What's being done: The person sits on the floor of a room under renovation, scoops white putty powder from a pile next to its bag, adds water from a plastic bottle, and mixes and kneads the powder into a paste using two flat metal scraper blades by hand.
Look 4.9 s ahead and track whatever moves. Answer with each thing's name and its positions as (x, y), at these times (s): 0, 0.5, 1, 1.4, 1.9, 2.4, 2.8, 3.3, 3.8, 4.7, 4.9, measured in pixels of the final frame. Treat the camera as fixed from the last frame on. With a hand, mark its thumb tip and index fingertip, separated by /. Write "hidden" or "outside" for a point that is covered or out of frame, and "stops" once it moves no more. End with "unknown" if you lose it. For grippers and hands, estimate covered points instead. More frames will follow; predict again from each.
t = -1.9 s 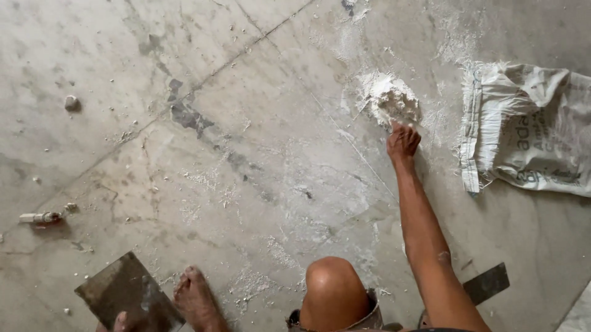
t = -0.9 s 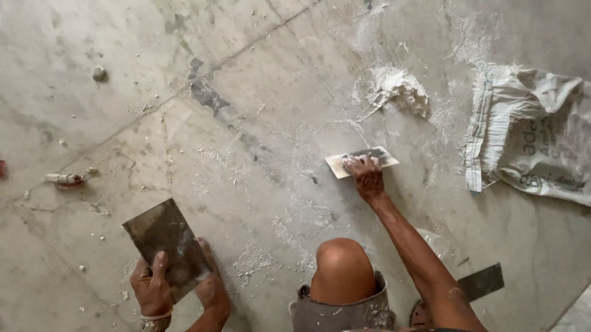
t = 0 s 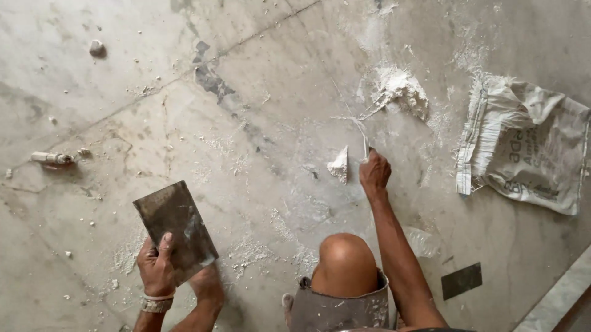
large dark metal scraper blade: (175, 231) (186, 228) (191, 227) (191, 229) (195, 232) (199, 230) (198, 230) (196, 229) (197, 231) (202, 229) (203, 230)
putty-smeared metal scraper blade: (367, 150) (365, 171) (364, 170) (364, 178) (351, 183) (345, 189) (392, 179) stops
left hand: (169, 236)/(169, 226) (178, 232)/(179, 223) (183, 231)/(185, 223) (183, 233)/(186, 229) (187, 235)/(189, 227) (191, 234)/(194, 228) (190, 235)/(191, 228) (189, 234)/(191, 226) (189, 235)/(191, 230) (195, 233)/(196, 225) (196, 233)/(197, 227)
right hand: (366, 161)/(367, 153) (363, 170)/(351, 162) (359, 171)/(347, 167) (362, 178)/(349, 175) (355, 183)/(346, 170) (348, 178)/(349, 169) (391, 169)/(406, 157) (349, 174)/(342, 168) (344, 171)/(338, 168) (353, 172)/(344, 170) (356, 174)/(351, 169)

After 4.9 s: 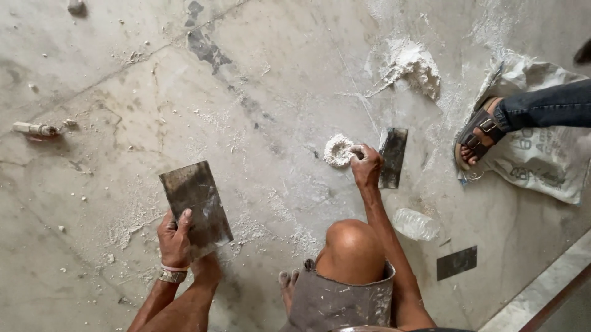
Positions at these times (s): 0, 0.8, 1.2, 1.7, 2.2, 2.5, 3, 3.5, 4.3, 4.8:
large dark metal scraper blade: (196, 208) (196, 204) (207, 197) (209, 197) (207, 203) (207, 204) (206, 203) (206, 204) (208, 199) (231, 55)
clear plastic water bottle: (416, 225) (429, 218) (425, 223) (403, 201) (376, 187) (370, 187) (367, 186) (365, 185) (416, 198) (433, 202)
left hand: (188, 211)/(190, 205) (191, 207)/(192, 206) (201, 201)/(202, 198) (202, 203)/(205, 198) (200, 207)/(202, 202) (200, 208)/(202, 202) (199, 207)/(200, 199) (199, 207)/(201, 200) (201, 201)/(203, 196) (223, 52)/(221, 56)
right hand: (357, 154)/(352, 149) (415, 232)/(431, 226) (408, 238)/(419, 233) (401, 217)/(406, 214) (380, 193)/(384, 187) (375, 189)/(380, 184) (376, 187)/(379, 183) (374, 185)/(378, 182) (414, 209)/(419, 210) (399, 192)/(424, 183)

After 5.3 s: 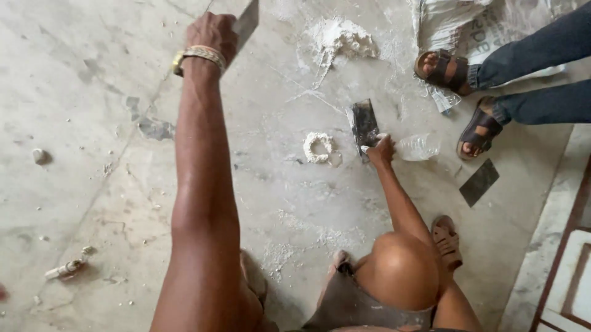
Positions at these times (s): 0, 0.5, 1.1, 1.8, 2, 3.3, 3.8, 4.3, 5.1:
large dark metal scraper blade: (245, 26) (227, 64) (270, 65) (277, 62) (275, 59) (292, 61) (308, 58) (309, 53) (315, 52)
putty-smeared metal scraper blade: (365, 129) (363, 140) (347, 143) (357, 193) (339, 177) (361, 152) (308, 173) (333, 151) (346, 137)
left hand: (225, 31)/(227, 28) (209, 63)/(211, 66) (256, 68)/(257, 71) (261, 66)/(265, 66) (258, 63)/(262, 61) (277, 64)/(280, 64) (293, 62)/(295, 60) (294, 57)/(297, 54) (298, 56)/(299, 58)
right hand: (363, 147)/(382, 134) (364, 154)/(381, 135) (357, 154)/(351, 139) (360, 192)/(360, 186) (342, 175)/(341, 171) (363, 155)/(365, 145) (314, 175)/(320, 173) (339, 161)/(339, 152) (351, 147)/(348, 140)

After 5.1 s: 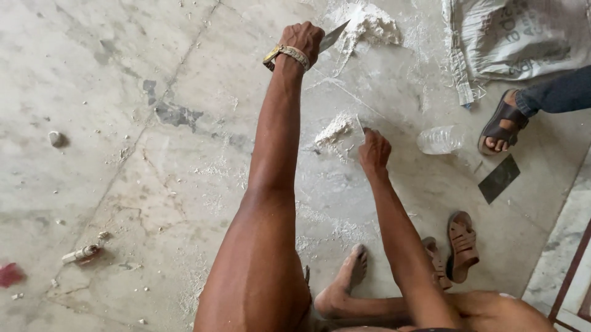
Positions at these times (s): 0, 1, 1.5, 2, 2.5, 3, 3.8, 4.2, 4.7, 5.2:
putty-smeared metal scraper blade: (361, 129) (372, 161) (343, 151) (346, 165) (349, 142) (339, 135) (355, 178) (355, 137) (347, 162) (345, 157)
small lump of white putty: (336, 130) (342, 146) (342, 132) (340, 128) (338, 126) (325, 135) (359, 157) (352, 119) (344, 130) (340, 131)
right hand: (366, 140)/(363, 132) (375, 156)/(375, 149) (352, 143)/(363, 141) (343, 169)/(343, 160) (357, 154)/(355, 143) (347, 136)/(336, 130) (363, 169)/(365, 164) (362, 128)/(368, 127) (344, 162)/(343, 151) (349, 161)/(348, 152)

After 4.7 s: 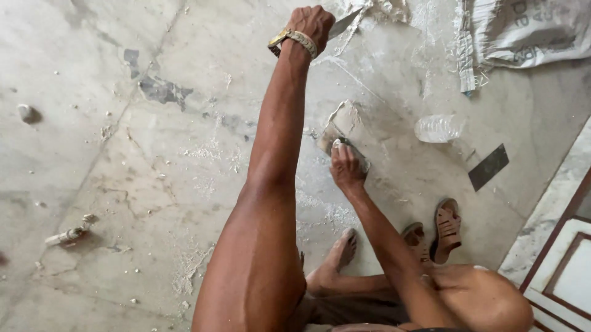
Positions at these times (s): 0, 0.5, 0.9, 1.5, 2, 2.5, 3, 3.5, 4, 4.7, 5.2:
large dark metal scraper blade: (343, 25) (339, 23) (334, 21) (339, 13) (304, 120) (300, 160) (308, 143) (320, 108) (359, 100) (360, 35) hidden
putty-smeared metal scraper blade: (343, 151) (341, 146) (333, 111) (373, 143) (382, 131) (362, 159) (344, 159) (333, 177) (395, 113) (370, 139) (324, 173)
small lump of white putty: (342, 117) (337, 118) (329, 109) (358, 132) (379, 109) (358, 136) (337, 132) (341, 114) (349, 117) (332, 123) (332, 123)
left hand: (320, 29)/(320, 30) (320, 24)/(320, 26) (315, 26)/(315, 27) (320, 16)/(317, 20) (297, 118)/(296, 108) (293, 157)/(294, 152) (301, 142)/(302, 133) (307, 106)/(309, 99) (335, 109)/(336, 94) (346, 31)/(344, 32) (351, 17)/(345, 16)
right hand: (340, 151)/(339, 140) (345, 150)/(344, 141) (340, 126)/(340, 117) (373, 143)/(374, 144) (392, 135)/(395, 129) (373, 160)/(373, 154) (343, 162)/(345, 157) (347, 177)/(343, 168) (409, 115)/(402, 106) (383, 147)/(376, 137) (329, 176)/(335, 174)

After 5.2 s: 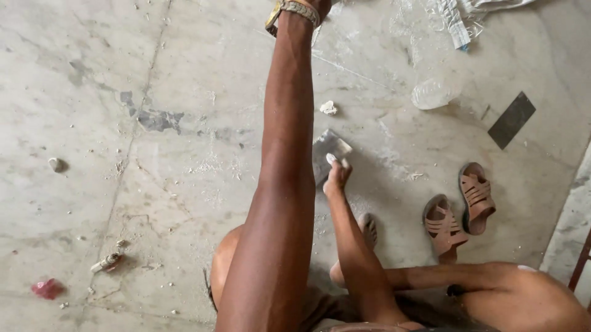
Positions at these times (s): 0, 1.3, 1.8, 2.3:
putty-smeared metal scraper blade: (331, 155) (346, 144) (353, 128) (339, 135)
right hand: (336, 157)/(343, 154) (334, 141)/(329, 135) (334, 124)/(329, 118) (329, 136)/(322, 131)

